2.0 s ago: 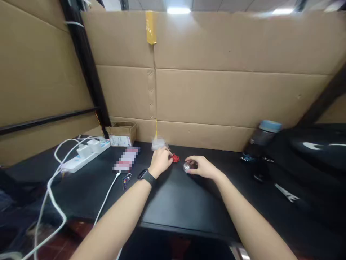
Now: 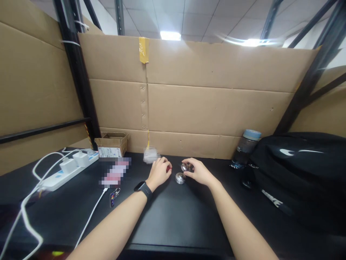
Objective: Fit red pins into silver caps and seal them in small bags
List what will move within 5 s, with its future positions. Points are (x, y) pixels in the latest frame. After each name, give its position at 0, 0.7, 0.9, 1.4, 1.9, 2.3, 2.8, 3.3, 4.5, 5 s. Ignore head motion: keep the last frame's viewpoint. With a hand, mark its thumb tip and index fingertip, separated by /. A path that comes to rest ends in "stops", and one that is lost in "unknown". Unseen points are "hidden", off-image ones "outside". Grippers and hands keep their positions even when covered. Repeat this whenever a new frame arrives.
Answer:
silver cap: (186, 167) (186, 167) (185, 166) (180, 163) (177, 163) (176, 164) (176, 164) (177, 165) (189, 173) hidden
left hand: (170, 169)/(171, 169) (170, 166)/(171, 167) (170, 162)/(172, 163) (172, 164)/(174, 160) (174, 164)/(175, 165) (173, 165)/(175, 165) (174, 164)/(175, 164) (175, 163)/(177, 160) (168, 168)/(168, 168) (166, 168)/(166, 168)
right hand: (185, 173)/(182, 163) (185, 173)/(182, 163) (184, 172)/(182, 162) (178, 169)/(182, 154) (174, 171)/(179, 156) (174, 173)/(178, 157) (180, 161)/(176, 168) (178, 166)/(177, 170) (187, 176)/(182, 169) (181, 182)/(176, 173)

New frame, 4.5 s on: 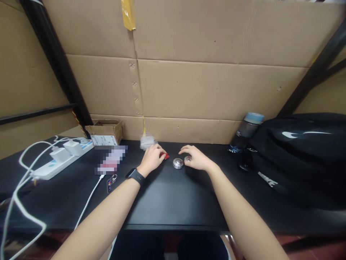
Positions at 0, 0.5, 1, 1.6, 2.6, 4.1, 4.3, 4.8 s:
left hand: (165, 155)/(166, 155) (164, 155)/(163, 155) (154, 156)/(164, 150) (149, 155)/(151, 156) (146, 159)/(154, 152) (150, 158)/(155, 151) (150, 158)/(154, 151) (149, 159)/(154, 154)
right hand: (185, 162)/(179, 155) (179, 168)/(174, 160) (179, 168)/(174, 158) (179, 168)/(174, 160) (179, 167)/(175, 161) (180, 165)/(177, 158) stops

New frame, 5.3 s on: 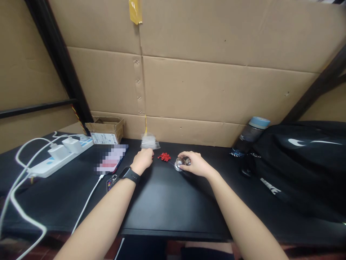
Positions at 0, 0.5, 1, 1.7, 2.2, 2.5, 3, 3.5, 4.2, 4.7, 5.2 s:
silver cap: hidden hidden hidden hidden hidden hidden hidden hidden (190, 162) (188, 159) (177, 153)
silver cap: (180, 162) (179, 154) (175, 154) (174, 154) (174, 154) (173, 153) (175, 155) (178, 158) (175, 159) (173, 155) (175, 152)
red pin: hidden hidden hidden hidden hidden hidden hidden hidden hidden (190, 156) (179, 152)
red pin: (153, 155) (167, 150) (171, 153) (172, 154) (171, 153) (171, 153) (173, 155) (173, 155) (172, 156) (170, 154) (171, 151)
left hand: (149, 158)/(152, 156) (167, 152)/(168, 147) (171, 157)/(173, 145) (170, 155)/(172, 148) (170, 154)/(173, 149) (171, 153)/(169, 146) (173, 154)/(172, 149) (179, 164)/(179, 158) (173, 157)/(173, 158) (169, 153)/(170, 153) (171, 153)/(171, 152)
right hand: (181, 167)/(178, 159) (180, 162)/(178, 151) (174, 163)/(175, 149) (173, 164)/(178, 154) (173, 163)/(178, 154) (174, 162)/(178, 152) (177, 157)/(178, 150) (181, 158)/(179, 153) (192, 160)/(190, 155) (193, 159)/(190, 158) (179, 153)/(179, 152)

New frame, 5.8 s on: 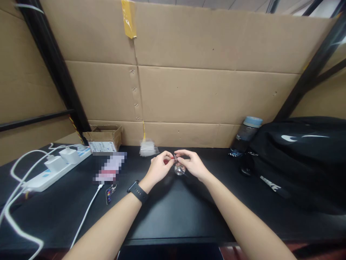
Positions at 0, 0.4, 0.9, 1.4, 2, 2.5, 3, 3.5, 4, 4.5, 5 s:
silver cap: (176, 157) (177, 160) (178, 158) (180, 159) (185, 158) (185, 159) (184, 160) (184, 160) (174, 180) (174, 191) (165, 193)
silver cap: (174, 157) (176, 160) (176, 158) (179, 159) (184, 158) (184, 159) (183, 160) (182, 160) (173, 180) hidden hidden
red pin: (178, 157) (180, 161) (181, 159) (184, 159) (188, 158) (189, 159) (188, 160) (187, 160) (177, 179) hidden hidden
red pin: (172, 158) (173, 160) (174, 161) (177, 160) (182, 159) (182, 161) (181, 162) (181, 163) hidden hidden hidden
small clear plastic bag: hidden hidden hidden hidden (148, 147) (150, 149) (168, 180) (172, 185) (153, 186) stops
left hand: (174, 160)/(174, 159) (175, 161)/(175, 161) (176, 162)/(176, 163) (171, 164)/(172, 157) (145, 153)/(148, 150) (147, 148)/(146, 150) (167, 173)/(167, 171) (169, 190)/(169, 187) (159, 211)/(163, 199) (160, 215)/(165, 202) (160, 215)/(167, 204)
right hand: (177, 159)/(175, 153) (177, 167)/(176, 158) (179, 165)/(177, 153) (181, 164)/(177, 154) (188, 164)/(181, 155) (188, 164)/(181, 156) (187, 165)/(181, 156) (187, 167)/(180, 156) (181, 189)/(170, 183) (177, 197)/(171, 195) (170, 201)/(160, 192)

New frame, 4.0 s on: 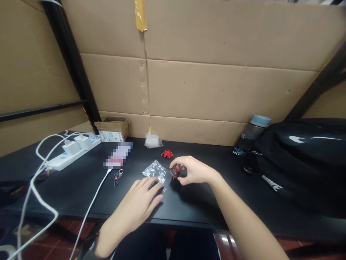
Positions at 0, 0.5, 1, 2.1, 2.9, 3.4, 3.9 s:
silver cap: (176, 170) (175, 180) (167, 182) (159, 173) (157, 175) (158, 178) hidden
small clear plastic bag: (156, 174) (157, 177) (158, 176) (159, 180) (155, 175) (157, 177) (155, 175)
left hand: (160, 196)/(165, 187) (161, 199)/(166, 189) (161, 199)/(168, 191) (143, 184)/(153, 178) (148, 178)/(145, 170) (151, 183)/(156, 175) (146, 178)/(147, 169)
right hand: (182, 179)/(172, 172) (178, 186)/(172, 183) (171, 189)/(162, 180) (168, 174)/(164, 172) (169, 173)/(167, 171) (163, 182)/(161, 175) (164, 174)/(163, 174)

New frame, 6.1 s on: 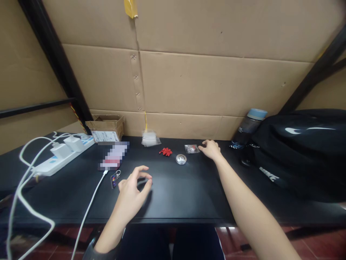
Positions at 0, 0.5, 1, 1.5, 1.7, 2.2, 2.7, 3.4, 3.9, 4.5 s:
silver cap: (192, 149) hidden hidden hidden (188, 149) hidden hidden (200, 141) stops
small clear plastic bag: (191, 149) (190, 148) (190, 149) (189, 149) (188, 149) (184, 146) (198, 142) (200, 141) stops
left hand: (149, 180)/(148, 171) (150, 180)/(149, 171) (150, 181)/(148, 172) (150, 180)/(148, 172) (150, 181)/(148, 172) (150, 181)/(150, 174) (152, 183)/(150, 174) (169, 155)/(171, 152) stops
right hand: (198, 147)/(200, 146) (188, 150)/(193, 146) (189, 152)/(194, 146) (189, 150)/(193, 145) (191, 147)/(192, 146) (189, 152)/(185, 147) (197, 149)/(196, 146) (183, 164)/(178, 154) stops

